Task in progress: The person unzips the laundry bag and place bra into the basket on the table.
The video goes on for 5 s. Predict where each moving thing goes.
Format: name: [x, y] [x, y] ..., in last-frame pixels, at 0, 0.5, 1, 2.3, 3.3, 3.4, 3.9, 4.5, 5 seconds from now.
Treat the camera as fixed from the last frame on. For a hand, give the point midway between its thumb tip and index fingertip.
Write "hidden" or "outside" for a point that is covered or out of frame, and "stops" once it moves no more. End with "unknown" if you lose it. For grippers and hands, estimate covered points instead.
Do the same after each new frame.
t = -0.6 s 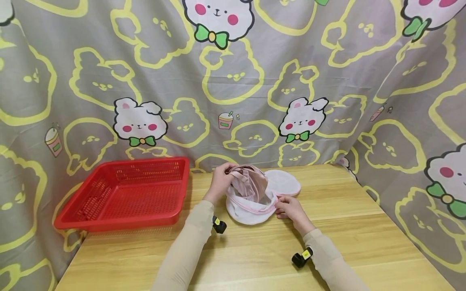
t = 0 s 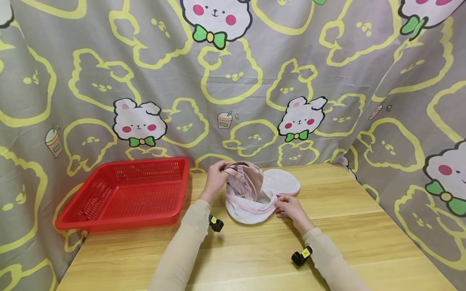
pink bra: [245, 179] [243, 176] [241, 172] [238, 161] [233, 155] [232, 154] [227, 151] [221, 148] [211, 145]
left hand: [233, 167] [229, 164] [228, 159] [224, 148] [218, 142] [218, 141] [213, 138] [208, 135] [197, 132]

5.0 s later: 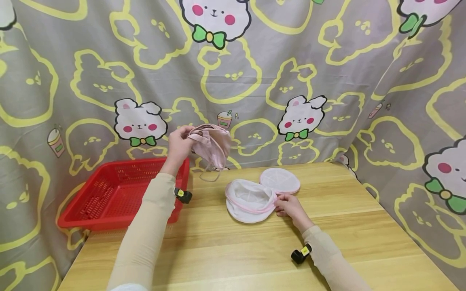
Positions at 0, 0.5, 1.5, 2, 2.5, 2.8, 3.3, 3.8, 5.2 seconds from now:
pink bra: [210, 145] [198, 143] [175, 145] [167, 151] [161, 155] [159, 157] [156, 161] [153, 164] [157, 182]
left hand: [197, 132] [184, 130] [158, 135] [149, 140] [143, 146] [141, 148] [137, 154] [134, 158] [147, 171]

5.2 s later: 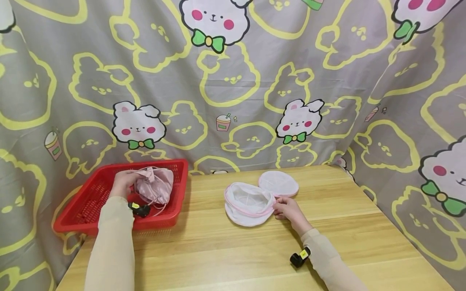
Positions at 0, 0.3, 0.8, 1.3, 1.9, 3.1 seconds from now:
left hand: [145, 174] [146, 175] [145, 176] [142, 172] [143, 163] [159, 155]
right hand: [274, 207] [274, 207] [275, 208] [275, 207] [275, 207] [284, 201]

